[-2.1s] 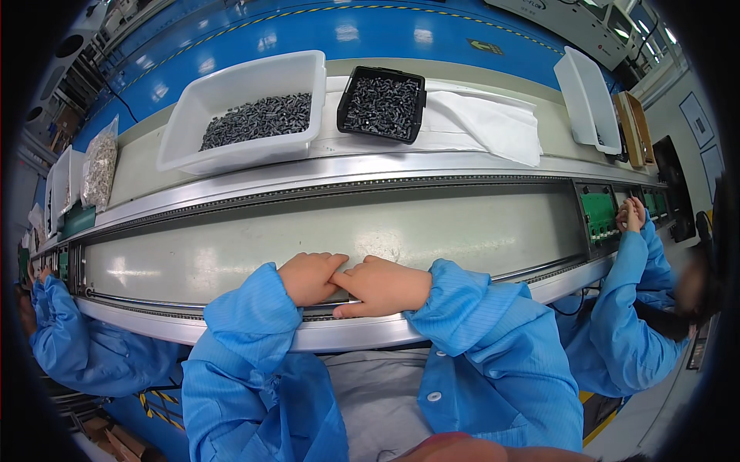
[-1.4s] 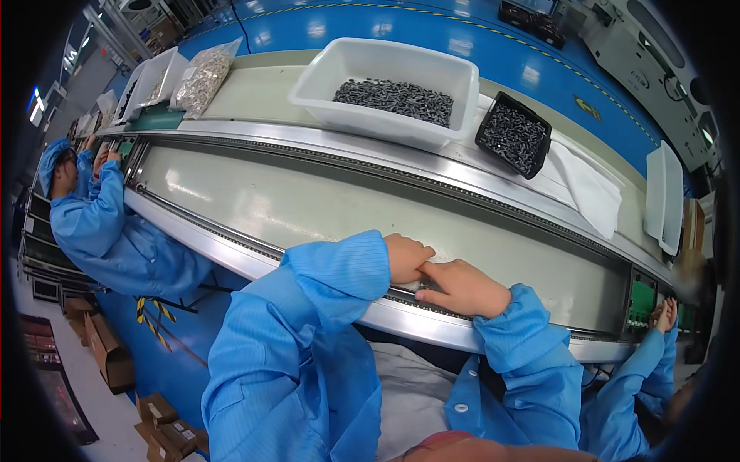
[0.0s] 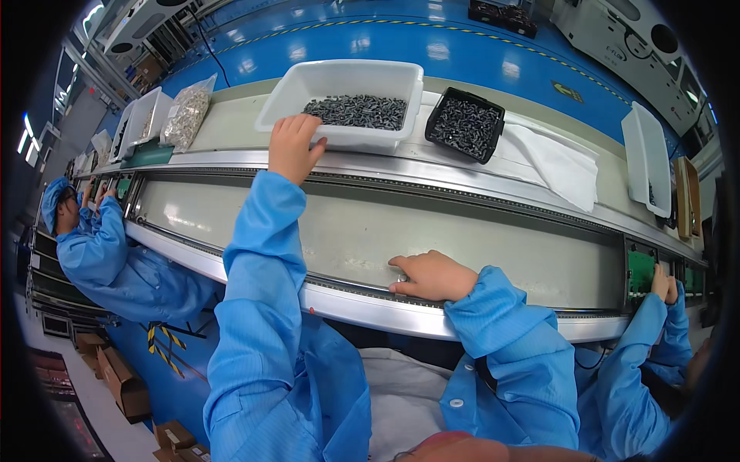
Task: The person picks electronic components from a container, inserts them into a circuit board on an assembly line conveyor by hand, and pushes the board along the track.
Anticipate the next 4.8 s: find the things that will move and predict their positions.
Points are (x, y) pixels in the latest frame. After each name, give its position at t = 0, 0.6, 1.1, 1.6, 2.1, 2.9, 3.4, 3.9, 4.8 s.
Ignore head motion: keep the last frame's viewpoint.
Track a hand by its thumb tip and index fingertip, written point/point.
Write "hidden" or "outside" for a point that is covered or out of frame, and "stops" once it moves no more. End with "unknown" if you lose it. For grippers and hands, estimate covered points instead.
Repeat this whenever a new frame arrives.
large white plastic bin of capacitors: (345, 104) (343, 113) (340, 126) (339, 109) (360, 75) (360, 85) stops
handful of small black capacitors: hidden hidden hidden hidden hidden hidden (349, 89) (407, 224) (409, 233)
left hand: (325, 140)/(327, 120) (318, 166)/(324, 155) (328, 173)/(339, 159) (315, 159)/(331, 143) (338, 121)/(352, 108) (366, 83)/(361, 82) (353, 78)/(353, 84) (406, 212)/(420, 218) (402, 212)/(425, 220)
right hand: (395, 285)/(402, 265) (402, 287)/(409, 268) (406, 290)/(410, 271) (408, 293)/(408, 273) (402, 293)/(409, 276) (400, 291)/(410, 278) (403, 278)/(398, 260) (431, 220)/(425, 201) (428, 229)/(424, 224)

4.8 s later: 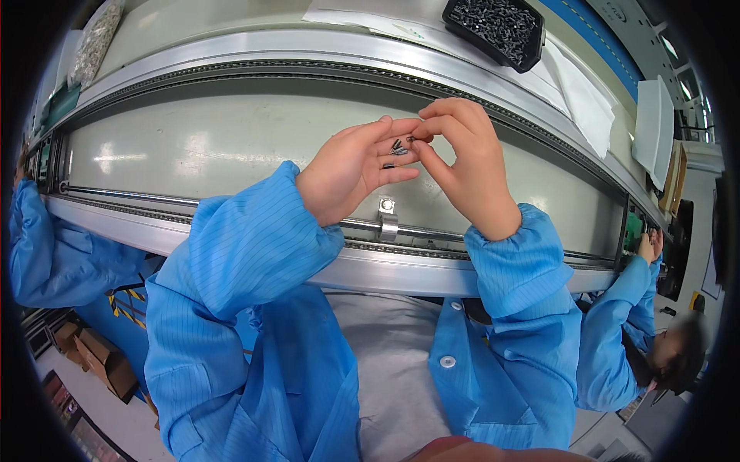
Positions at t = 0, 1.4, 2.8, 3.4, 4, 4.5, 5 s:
handful of small black capacitors: (397, 150) hidden (390, 153) (386, 163) (381, 173) (393, 162) (395, 167)
small black capacitor: hidden hidden (400, 143) (405, 157) (416, 144) hidden hidden
left hand: (389, 120)/(420, 132) (406, 147)/(398, 163) (390, 106)/(421, 131) (392, 152)/(401, 164) (404, 139)/(409, 167) (382, 100)/(426, 134) (366, 94)/(424, 125)
right hand: (426, 146)/(423, 139) (426, 149)/(416, 163) (415, 146)/(415, 138) (419, 166)/(417, 168) (424, 151)/(415, 157) (515, 52)/(524, 26) (415, 174)/(403, 158)

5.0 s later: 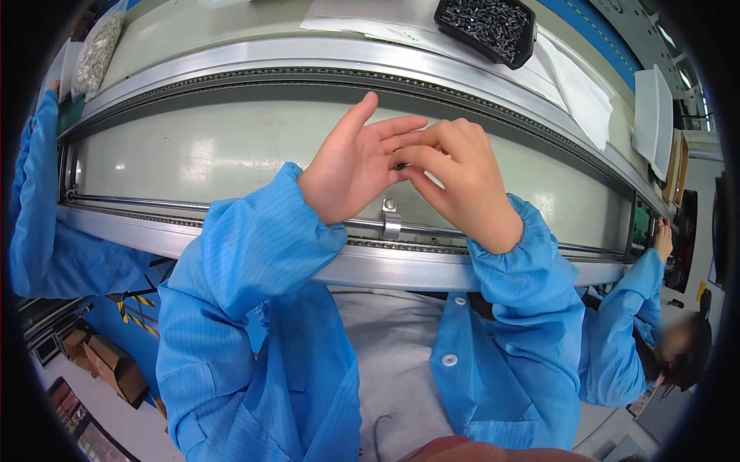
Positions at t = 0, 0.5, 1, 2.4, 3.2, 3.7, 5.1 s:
handful of small black capacitors: (399, 166) (398, 177) hidden (391, 145) (395, 146) hidden (389, 141)
small black capacitor: (400, 166) (429, 141) (421, 157) hidden hidden hidden hidden
left hand: (367, 97)/(426, 125) (409, 142)/(430, 154) (408, 158)/(413, 163) (351, 78)/(415, 112) (372, 90)/(426, 122) (407, 138)/(417, 153) (381, 91)/(421, 123)
right hand: (418, 172)/(406, 157) (430, 152)/(424, 145) (431, 156)/(423, 161) (443, 114)/(435, 91) (405, 167)/(408, 162) (429, 134)/(419, 137) (500, 57)/(501, 47)

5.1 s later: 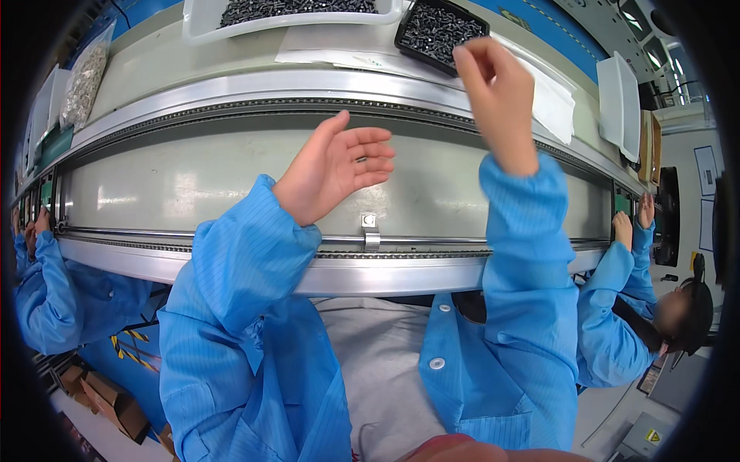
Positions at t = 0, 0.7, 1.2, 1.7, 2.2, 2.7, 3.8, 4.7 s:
handful of small black capacitors: (362, 159) (371, 170) (393, 157) hidden hidden hidden hidden hidden
left hand: (351, 115)/(390, 140) (337, 112)/(397, 133) (378, 159)/(387, 173) (356, 161)/(357, 169) (289, 152)/(280, 126) (189, 259)/(173, 238) (235, 301)/(169, 258) (214, 275)/(183, 251)
right hand: (456, 70)/(456, 61) (381, 175)/(381, 166) (403, 162)/(407, 156) (410, 164)/(411, 157) (425, 160)/(422, 140) (427, 130)/(436, 105) unknown

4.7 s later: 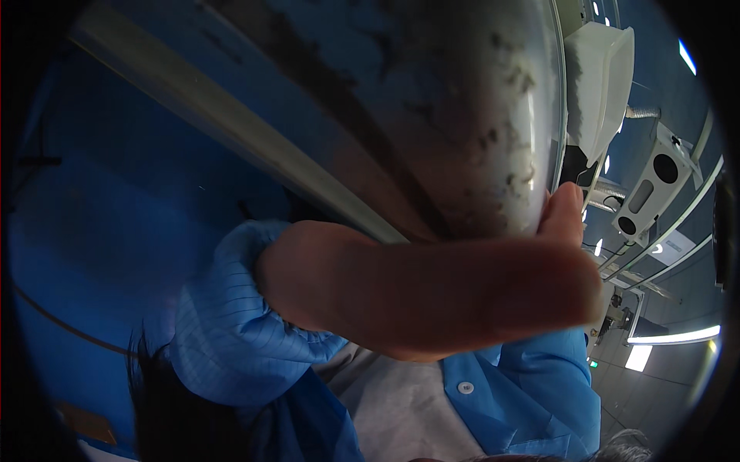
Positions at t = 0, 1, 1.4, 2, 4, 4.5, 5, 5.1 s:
left hand: (473, 262)/(525, 207) (496, 293)/(564, 214) (488, 251)/(509, 210) (621, 371)/(659, 350) (648, 379)/(628, 375) unknown

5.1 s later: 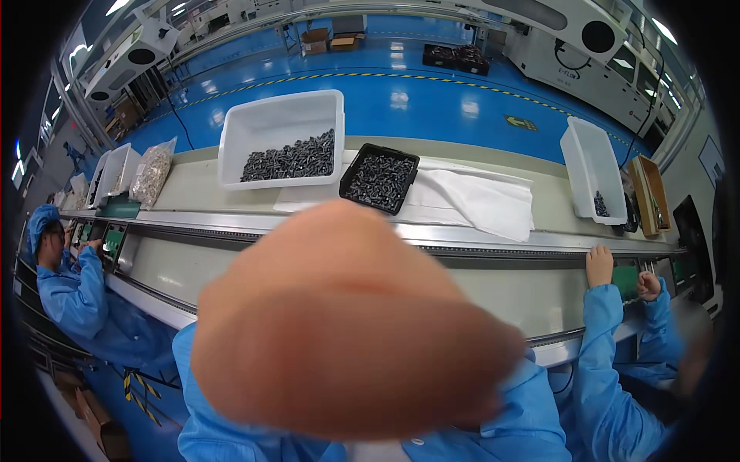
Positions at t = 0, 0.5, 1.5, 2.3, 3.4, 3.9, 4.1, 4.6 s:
left hand: (423, 372)/(393, 347) outside (381, 168)/(383, 163) (373, 152)/(379, 158) (364, 157)/(369, 148) (353, 231)/(365, 216) unknown
right hand: (380, 294)/(379, 290) (378, 306)/(377, 296) (379, 307)/(379, 300) (380, 308)/(380, 301) (397, 282)/(399, 273) unknown

